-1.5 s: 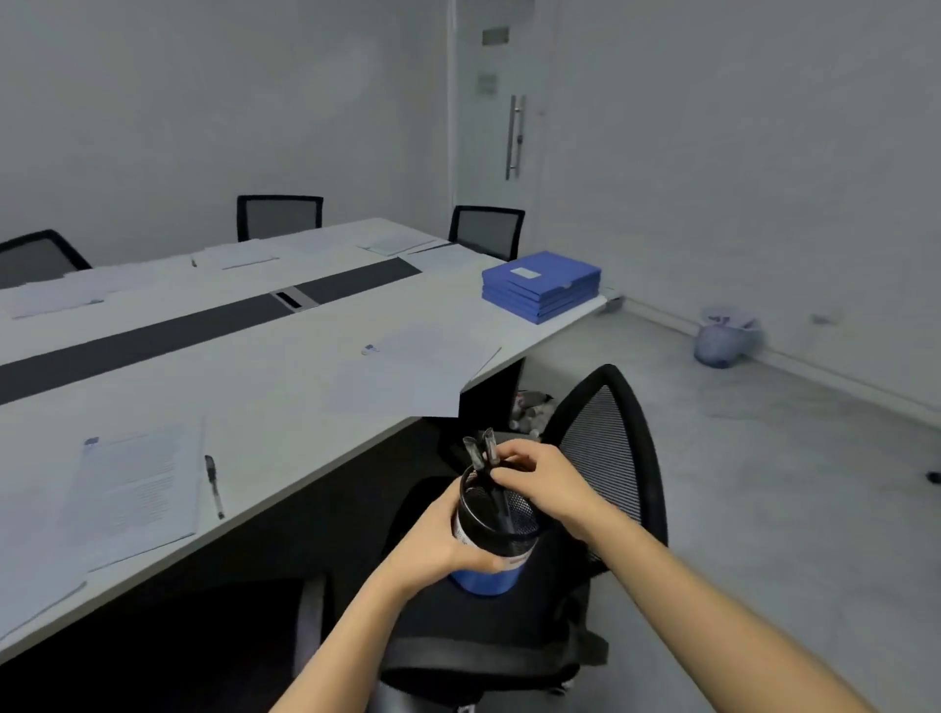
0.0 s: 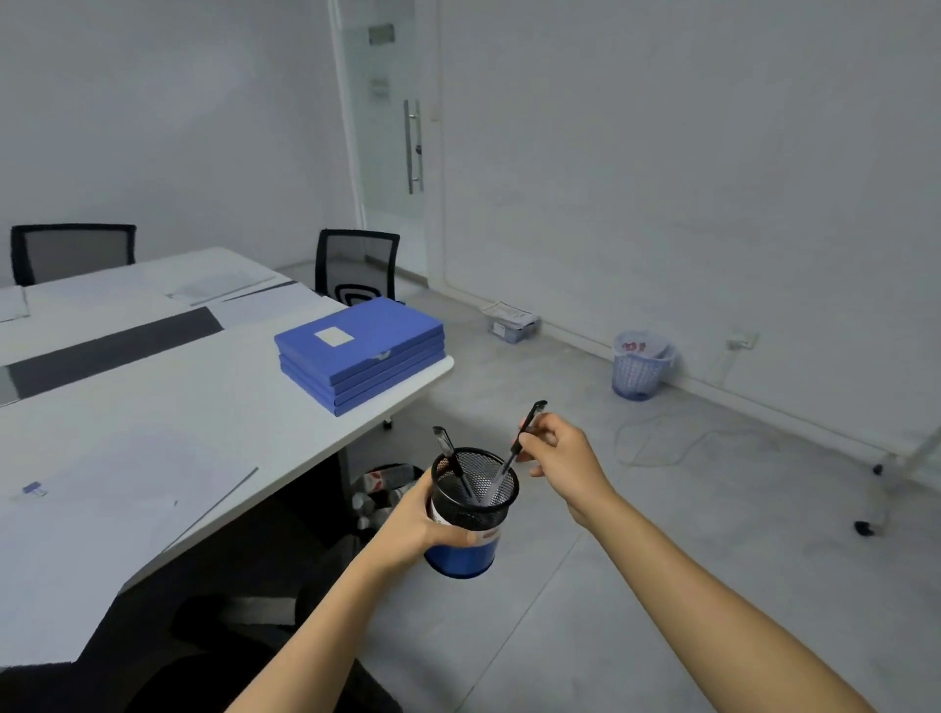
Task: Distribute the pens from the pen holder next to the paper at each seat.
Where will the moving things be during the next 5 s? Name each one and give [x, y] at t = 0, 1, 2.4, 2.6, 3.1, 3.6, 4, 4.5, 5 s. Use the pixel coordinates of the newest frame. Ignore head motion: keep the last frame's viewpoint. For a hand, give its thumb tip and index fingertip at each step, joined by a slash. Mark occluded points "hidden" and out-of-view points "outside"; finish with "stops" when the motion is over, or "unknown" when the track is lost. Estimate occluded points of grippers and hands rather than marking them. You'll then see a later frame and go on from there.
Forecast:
black mesh pen holder with blue base: [469, 513] [260, 433] [485, 287] [512, 282] [495, 262] [441, 246] [386, 248] [308, 274] [212, 303]
clear pen with black cap: [519, 442] [353, 431] [257, 401] stops
clear pen with black cap: [453, 462] [453, 462] [493, 222] [517, 225] [506, 203] [465, 178] [429, 178] [370, 207] [289, 217]
left hand: [487, 542]/[479, 474] [291, 431]/[252, 422] [495, 289]/[484, 273] [520, 284]/[513, 269] [502, 266]/[494, 252] [451, 246]/[434, 241] [399, 245]/[371, 248] [318, 268]/[292, 278] [224, 294]/[192, 307]
right hand: [522, 436]/[517, 431] [340, 406]/[328, 401] [472, 275]/[466, 273] [500, 273]/[496, 269] [493, 240]/[491, 238] [455, 212]/[455, 210] [402, 217]/[402, 214] [346, 237]/[344, 241] [280, 250]/[274, 252]

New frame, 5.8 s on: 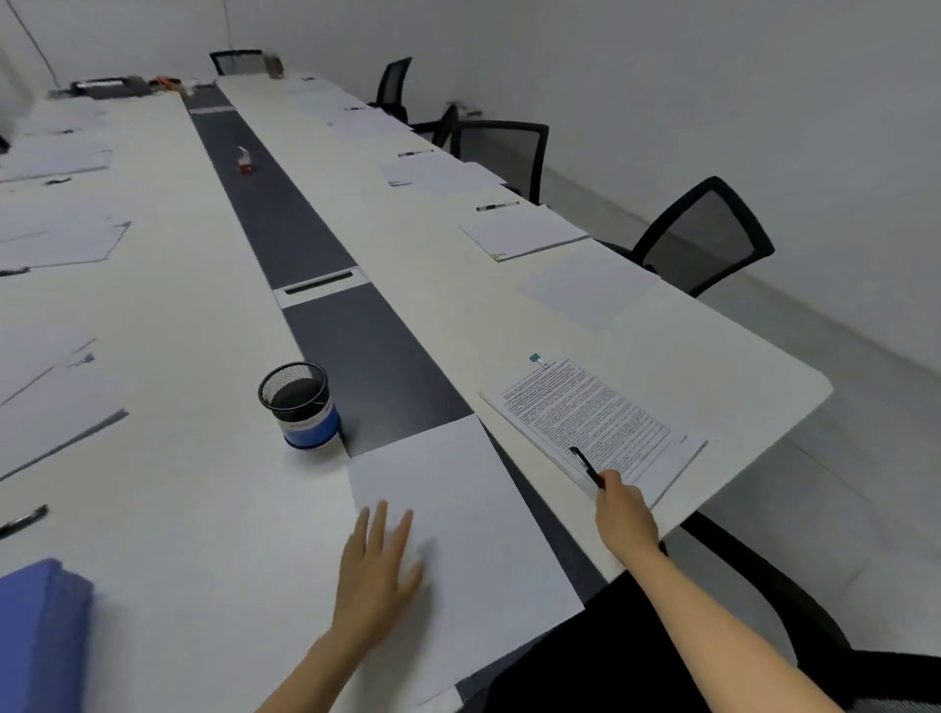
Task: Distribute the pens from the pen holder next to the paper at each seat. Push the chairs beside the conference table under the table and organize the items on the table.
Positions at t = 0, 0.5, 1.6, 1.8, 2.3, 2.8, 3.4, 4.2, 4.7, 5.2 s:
clear pen with black cap: [597, 478] [553, 546] [620, 451] [632, 453] stops
blank white sheet of paper: [459, 547] [414, 592] [369, 614] [369, 614] [359, 618] [351, 620] stops
printed document with teal clip: [593, 431] [581, 465] [535, 506] [536, 509] [528, 505] [517, 513] [510, 510] stops
black mesh office chair: [706, 662] [706, 662] [706, 662] [706, 662] [706, 662] [706, 662] [706, 662] outside outside outside
left hand: [427, 550]/[401, 514] [411, 648]/[377, 596] [421, 696]/[385, 606] [421, 687]/[387, 605] [397, 680]/[385, 611] [389, 665]/[385, 610] [522, 676]/[518, 617] outside outside outside
right hand: [608, 491]/[600, 486] [582, 565]/[566, 544] [636, 488]/[619, 465] [557, 547]/[560, 506] [518, 611]/[517, 549] [514, 597]/[530, 532] [797, 688]/[821, 630] outside outside outside

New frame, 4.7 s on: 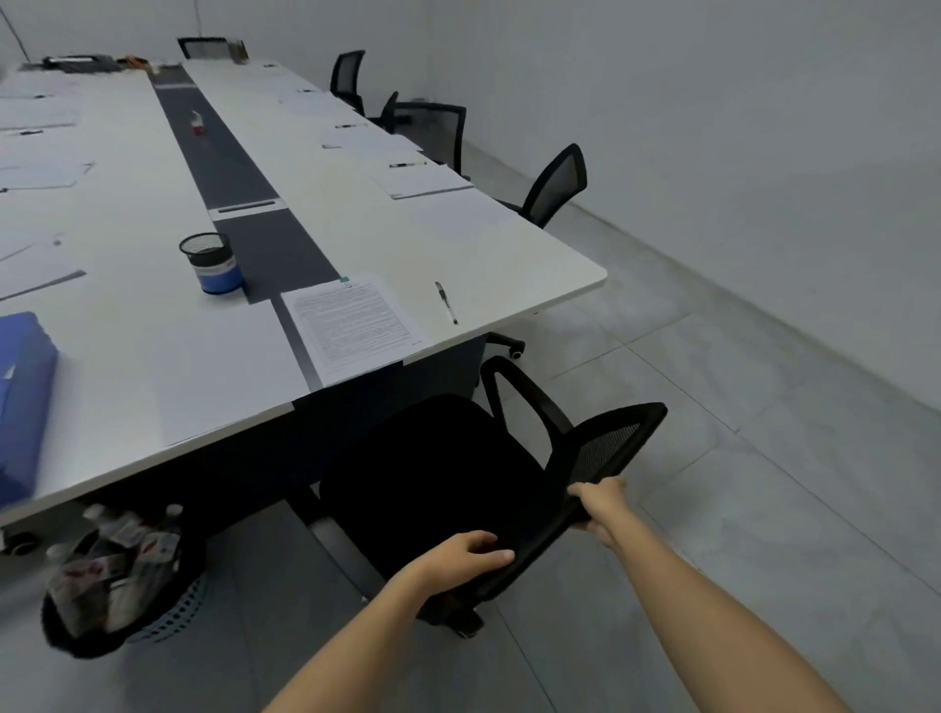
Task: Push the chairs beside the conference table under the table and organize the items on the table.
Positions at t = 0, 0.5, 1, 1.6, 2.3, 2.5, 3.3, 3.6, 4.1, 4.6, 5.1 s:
black mesh office chair: [493, 500] [433, 474] [428, 461] [452, 464] [472, 409] stops
left hand: [512, 553]/[494, 534] [383, 530]/[387, 500] [388, 520]/[390, 491] [517, 418]/[497, 420] [544, 347]/[530, 344] [508, 330]/[496, 327] [466, 318]/[451, 319] [464, 318]/[448, 316] [539, 239]/[527, 230] [599, 187]/[588, 181] [554, 151]/[542, 147]
right hand: [569, 495]/[589, 483] [466, 469]/[478, 474] [467, 458]/[474, 467] [612, 385]/[612, 418] [657, 336]/[653, 356] [600, 313]/[620, 322] [525, 294]/[515, 290] [524, 293]/[516, 290] [589, 233]/[584, 230] [660, 193]/[656, 195] [616, 142]/[611, 141]

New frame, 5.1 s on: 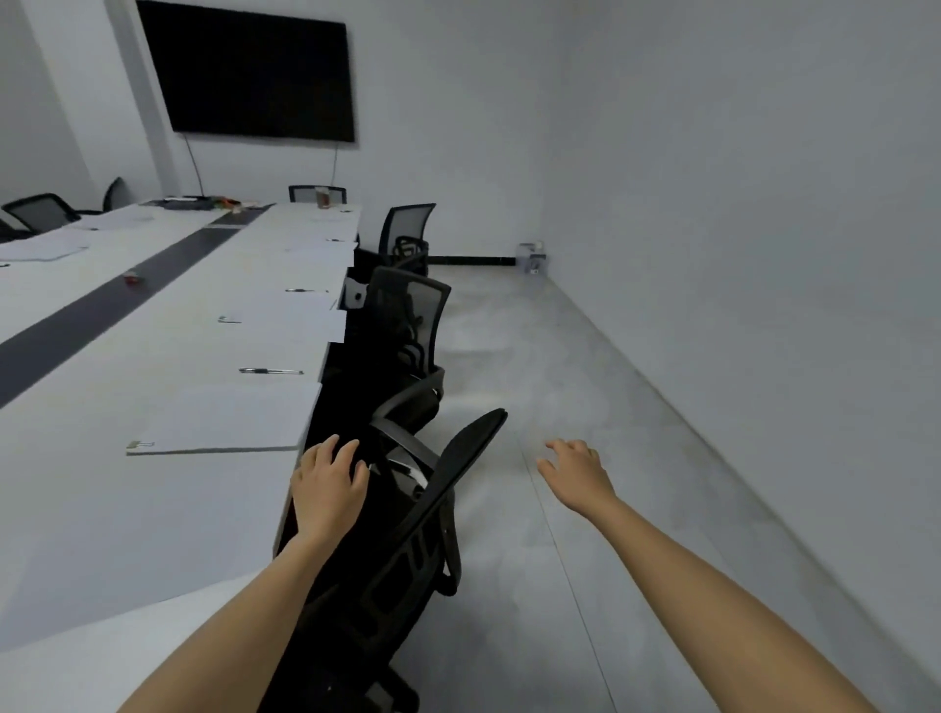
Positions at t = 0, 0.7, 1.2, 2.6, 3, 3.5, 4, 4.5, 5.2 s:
clear pen with black cap: [271, 370] [271, 370] [271, 370] [271, 370] [271, 370] [272, 369] [253, 385] [260, 381] [260, 381]
left hand: [359, 461]/[352, 439] [385, 387]/[370, 376] [308, 433]/[287, 429] [286, 511]/[251, 515] [287, 492]/[251, 513] [292, 500]/[272, 523] [277, 493]/[253, 525] [283, 472]/[251, 503] [389, 498]/[391, 526]
right hand: [541, 457]/[549, 440] [491, 343]/[489, 337] [391, 378]/[385, 375] [292, 441]/[267, 441] [277, 401]/[265, 394] [298, 382]/[296, 382] [288, 388]/[285, 390] [319, 394]/[304, 389] [480, 450]/[442, 464]

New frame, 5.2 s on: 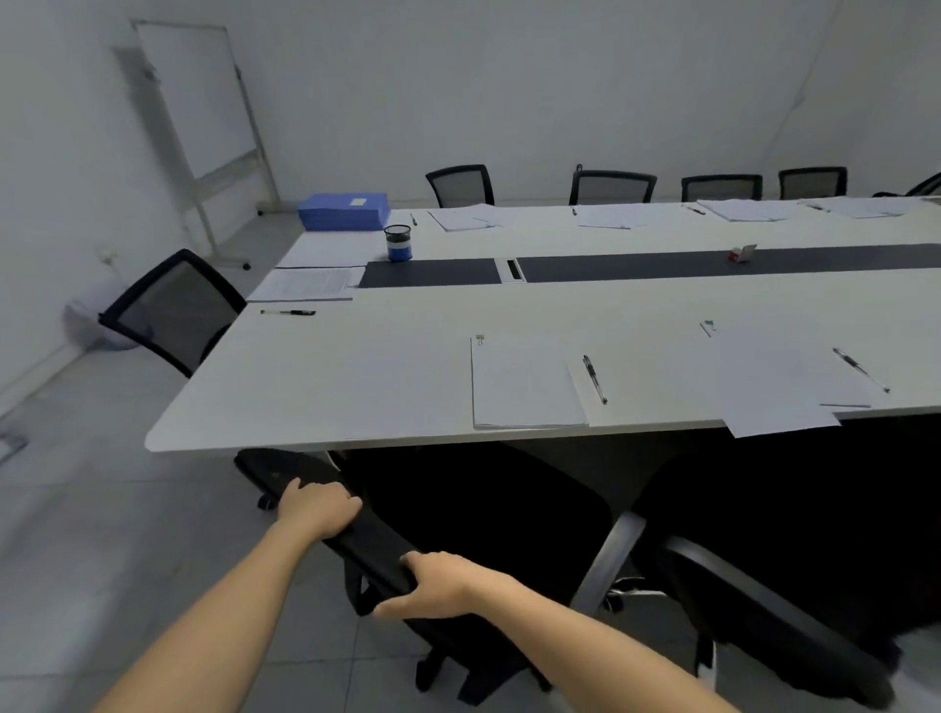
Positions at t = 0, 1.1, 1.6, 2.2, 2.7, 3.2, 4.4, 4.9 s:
black mesh office chair: [434, 551] [498, 544] [501, 538] [485, 513] stops
blank white sheet of paper: [762, 385] [762, 385] [762, 385] [762, 385] [762, 385] [762, 385] [707, 373] [707, 375]
left hand: [349, 494]/[344, 513] [475, 523]/[451, 528] [492, 520]/[475, 513] [662, 501]/[650, 474] [872, 516]/[852, 483] [804, 415]/[790, 399] [721, 412]/[701, 390] [718, 411]/[702, 390]
right hand: [376, 601]/[404, 563] [630, 518]/[607, 505] [634, 516]/[627, 473] [844, 571]/[870, 505] outside outside [817, 401]/[815, 396] [844, 375]/[850, 372]

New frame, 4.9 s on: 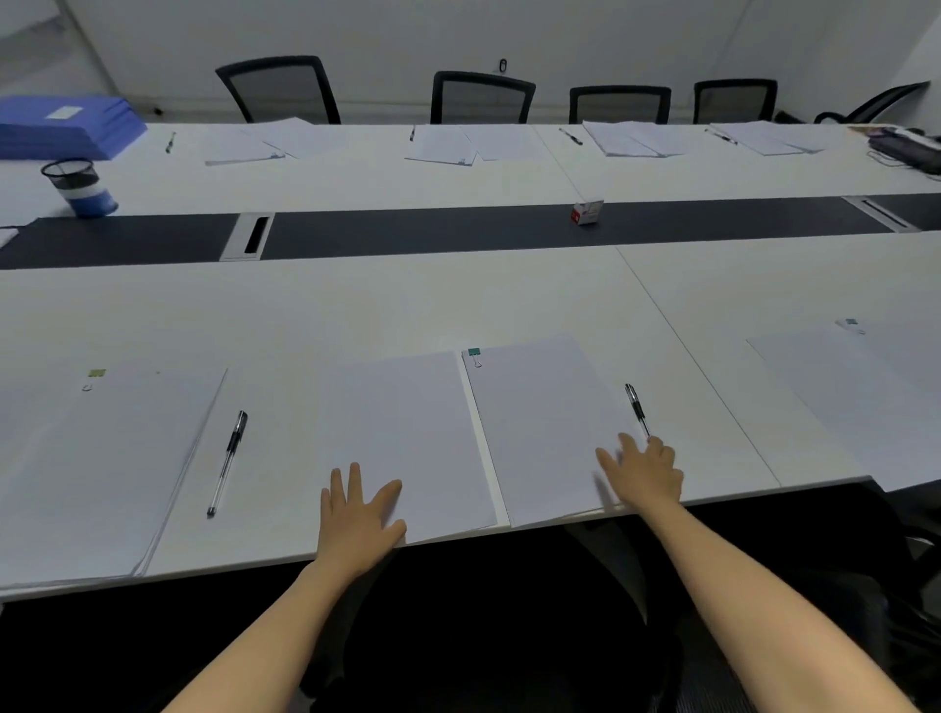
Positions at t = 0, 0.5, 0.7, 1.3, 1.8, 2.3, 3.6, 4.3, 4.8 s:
blank white sheet of paper: [407, 447] [417, 446] [418, 449] [410, 463] [403, 462] [394, 463] stops
black mesh office chair: [566, 639] [566, 639] [566, 639] [566, 639] [566, 639] [566, 639] outside [604, 693] outside
left hand: [400, 514]/[398, 470] [412, 522]/[411, 474] [416, 523]/[415, 476] [422, 525]/[428, 481] [414, 518]/[422, 475] [555, 553]/[561, 502] outside outside/[610, 682] outside/[609, 666]
right hand: [601, 448]/[623, 433] [626, 432]/[644, 437] [630, 434]/[644, 437] [569, 509]/[566, 477] [570, 500]/[571, 467] [806, 605]/[800, 564] outside [773, 685]/[746, 641] outside/[855, 638]

